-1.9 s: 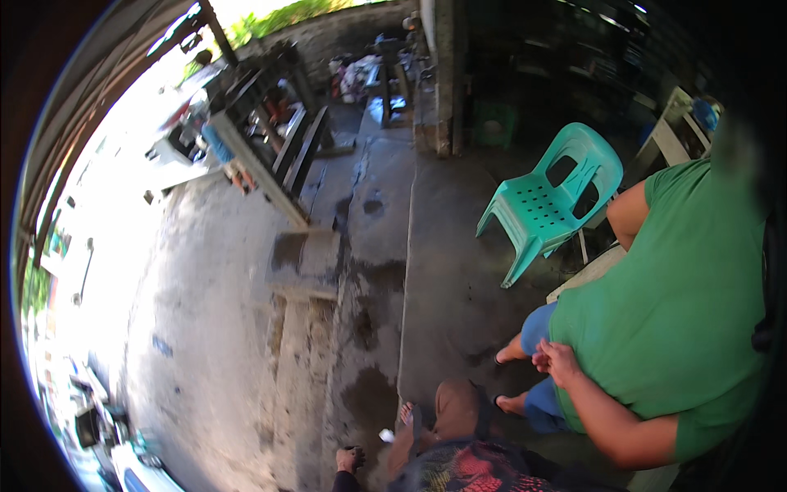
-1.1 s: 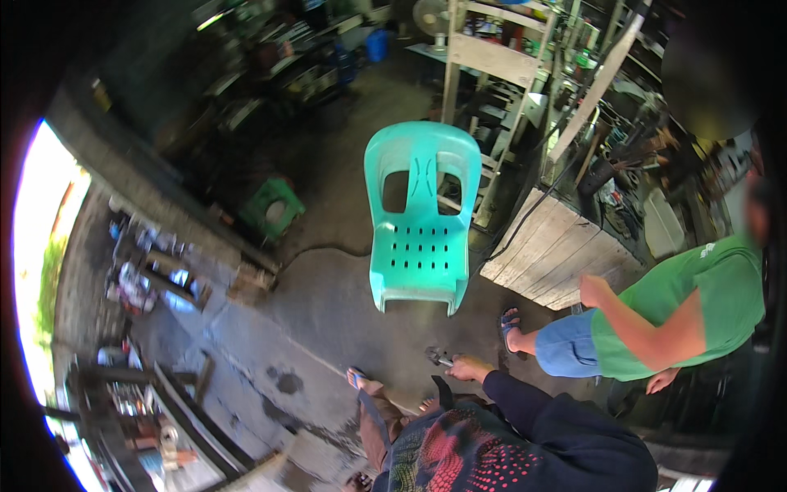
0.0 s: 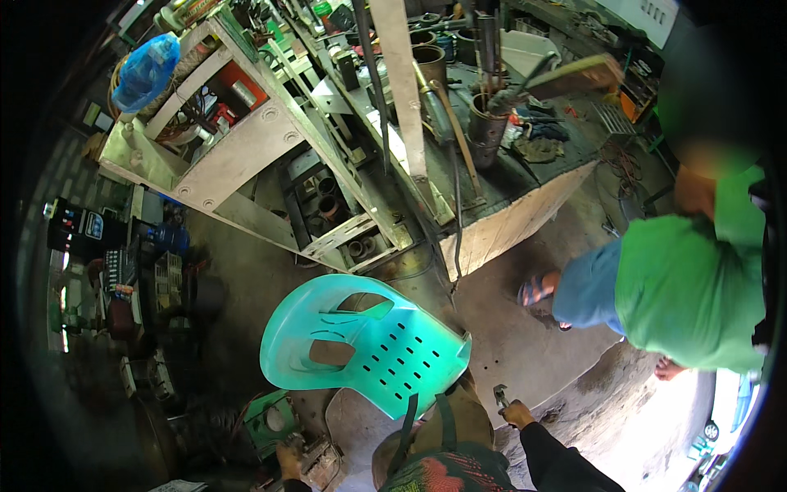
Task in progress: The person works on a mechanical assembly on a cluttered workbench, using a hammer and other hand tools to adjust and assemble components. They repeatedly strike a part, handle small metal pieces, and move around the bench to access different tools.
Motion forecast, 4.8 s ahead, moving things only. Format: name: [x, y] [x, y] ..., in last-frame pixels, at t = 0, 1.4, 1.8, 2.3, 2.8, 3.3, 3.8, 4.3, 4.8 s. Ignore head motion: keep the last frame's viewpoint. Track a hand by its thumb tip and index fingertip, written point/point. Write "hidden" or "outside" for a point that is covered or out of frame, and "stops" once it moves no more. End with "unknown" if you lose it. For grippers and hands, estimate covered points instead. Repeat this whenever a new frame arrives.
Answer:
teal plastic chair stack: [365, 344] [332, 311] [319, 306] [306, 311] stops
claw hammer with blue handle: [505, 403] [486, 388] [475, 397] [446, 340] [401, 281] [390, 266] [386, 259] stops
left hand: [295, 437]/[292, 433] [234, 284]/[233, 292] [228, 266]/[221, 263] [405, 330]/[401, 323] [407, 282]/[405, 273] [396, 268]/[396, 268] stops
right hand: [499, 413]/[505, 414] [476, 394]/[488, 400] [467, 400]/[479, 400] [434, 327]/[435, 319] [420, 253]/[416, 261] [400, 226]/[406, 223] [399, 224]/[401, 212] stops

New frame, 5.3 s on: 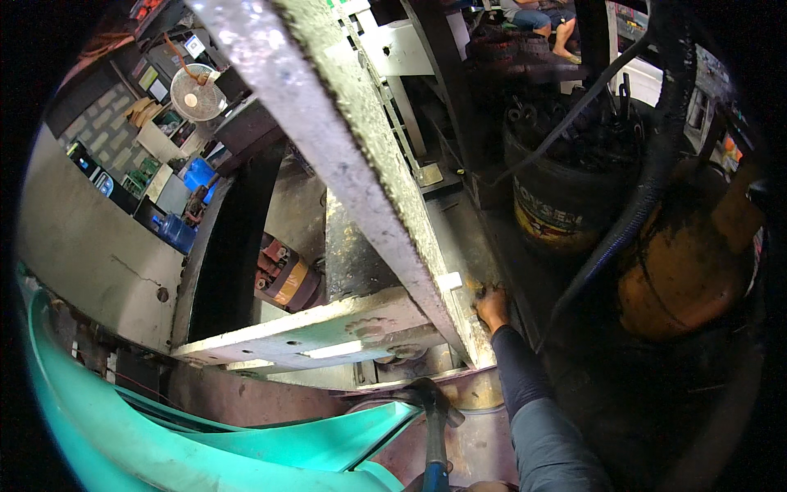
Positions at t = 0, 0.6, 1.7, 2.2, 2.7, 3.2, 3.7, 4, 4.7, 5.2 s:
small metal bracket piece: [480, 290] [494, 335] hidden hidden hidden hidden hidden hidden hidden hidden
left hand: outside [469, 471]/[475, 473] unknown
right hand: [477, 298]/[488, 288] [502, 331]/[509, 348] unknown

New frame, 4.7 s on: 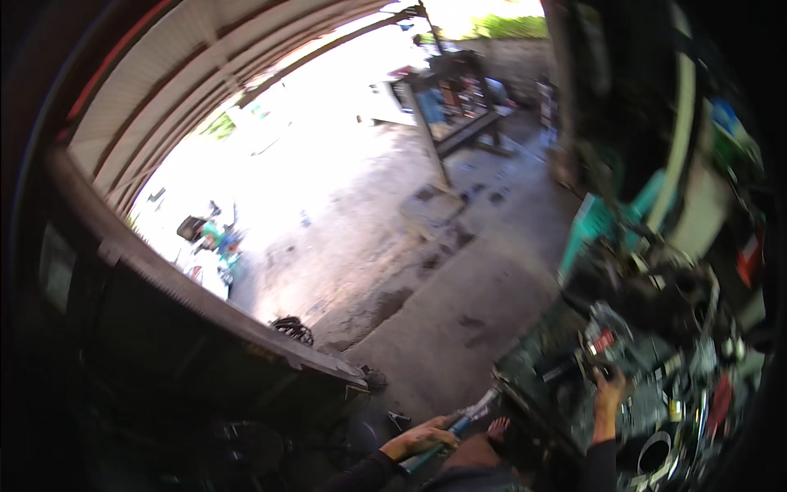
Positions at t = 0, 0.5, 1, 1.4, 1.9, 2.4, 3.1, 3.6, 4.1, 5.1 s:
claw hammer with blue handle: [453, 428] [454, 403] [469, 416] [473, 408] [608, 459] hidden hidden hidden hidden hidden
small metal bracket piece: [595, 367] [583, 342] [585, 345] hidden hidden hidden hidden hidden hidden hidden
left hand: [452, 439]/[462, 425] [451, 421]/[460, 407] [465, 432]/[472, 413] [462, 437]/[483, 407] [572, 477]/[610, 445] unknown
right hand: [594, 370]/[597, 361] [588, 351]/[594, 339] [590, 351]/[592, 347] [601, 388]/[599, 383] [613, 474]/[617, 446] unknown

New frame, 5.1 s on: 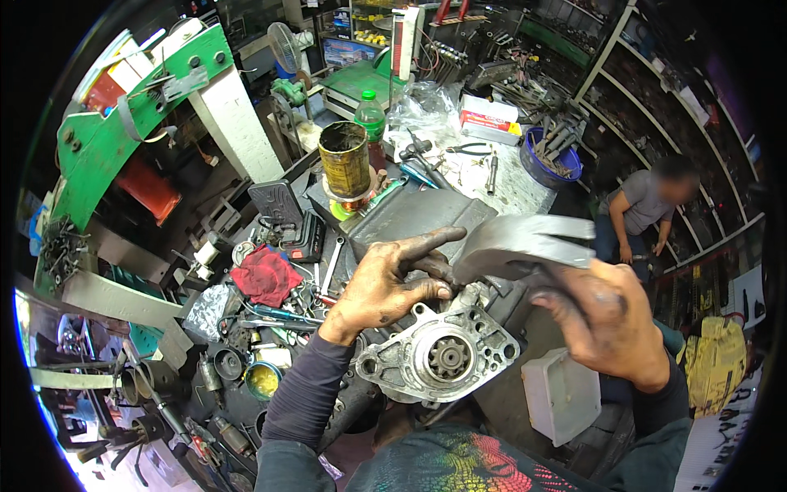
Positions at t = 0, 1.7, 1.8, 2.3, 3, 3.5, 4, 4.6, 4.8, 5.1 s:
claw hammer with blue handle: [553, 277] [600, 227] [589, 235] [582, 237] [544, 274] [607, 304] [554, 269] [526, 221] stops
small metal punch: [445, 288] [466, 278] [464, 272] [471, 274] [451, 281] [374, 240] [340, 352] [314, 451] [325, 396] hidden
left hand: [443, 292]/[456, 230] [470, 295]/[470, 275] [470, 297]/[471, 275] [466, 295]/[467, 271] [452, 298]/[455, 276] [368, 255]/[371, 222] outside [304, 453]/[294, 443] [330, 411]/[324, 406] [337, 406]/[331, 403]
right hand: [548, 299]/[551, 262] [591, 265]/[592, 217] [596, 255]/[598, 216] [591, 266]/[590, 219] [544, 310]/[548, 265] [588, 309]/[592, 288] [543, 277]/[543, 254] [512, 226]/[504, 212] [525, 237]/[518, 225] [512, 234]/[513, 227]

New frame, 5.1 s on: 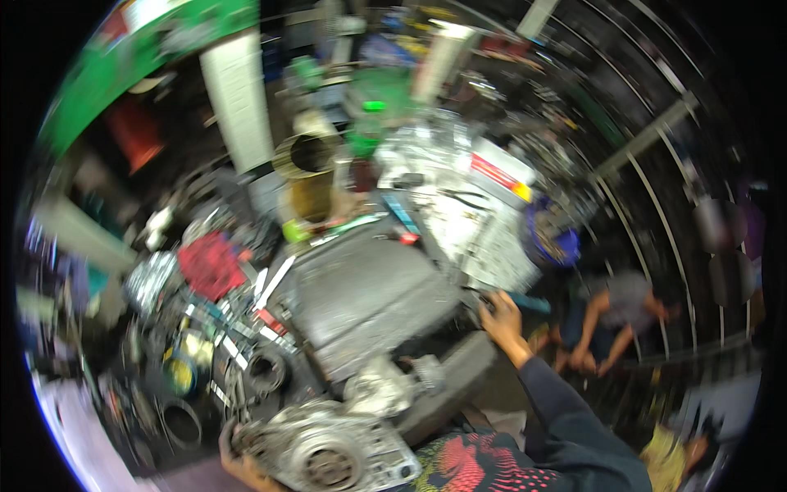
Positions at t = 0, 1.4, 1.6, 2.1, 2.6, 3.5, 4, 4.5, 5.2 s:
small metal punch: hidden [202, 413] [231, 398] [267, 356] [275, 385] hidden hidden hidden hidden
red rag: [211, 264] [211, 264] [211, 264] [211, 264] [211, 264] [215, 251] [91, 226] [225, 268] [225, 268]
left hand: [240, 425]/[238, 417] [207, 413]/[203, 404] [232, 395]/[225, 383] [264, 357]/[262, 347] [280, 386]/[274, 373] [220, 264]/[214, 247] [85, 240]/[83, 239] [185, 303]/[176, 289] [309, 460]/[286, 451]
right hand: [481, 304]/[485, 297] [473, 302]/[476, 288] [492, 347]/[498, 333] [490, 405]/[496, 396] [468, 427]/[468, 427] [469, 440]/[469, 441] [463, 441]/[461, 443] [457, 397]/[459, 396] [451, 387]/[448, 379]

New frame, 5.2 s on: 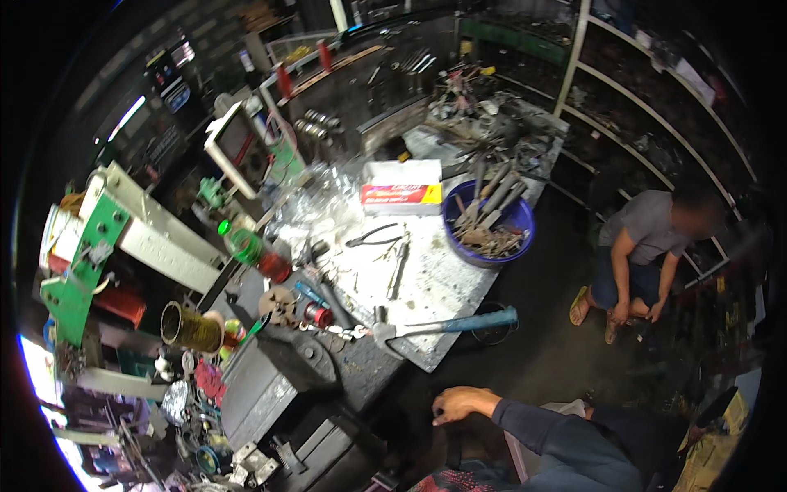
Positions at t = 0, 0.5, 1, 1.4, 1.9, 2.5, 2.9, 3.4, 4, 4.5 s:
steel vise handle bar: hidden hidden hidden [376, 479] [377, 480] [414, 441] [420, 438] stops
red-handled screwdriver: outside outside outside outside outside outside outside [197, 483] outside outside
left hand: outside outside outside outside outside [368, 483]/[376, 478] outside outside outside outside
right hand: [435, 426]/[438, 415] [457, 398]/[462, 395] [457, 393]/[461, 392] [452, 393]/[456, 389] [443, 438]/[449, 437] [488, 444]/[492, 445] [476, 453]/[470, 452] [375, 491]/[374, 486] outside/[370, 486] outside

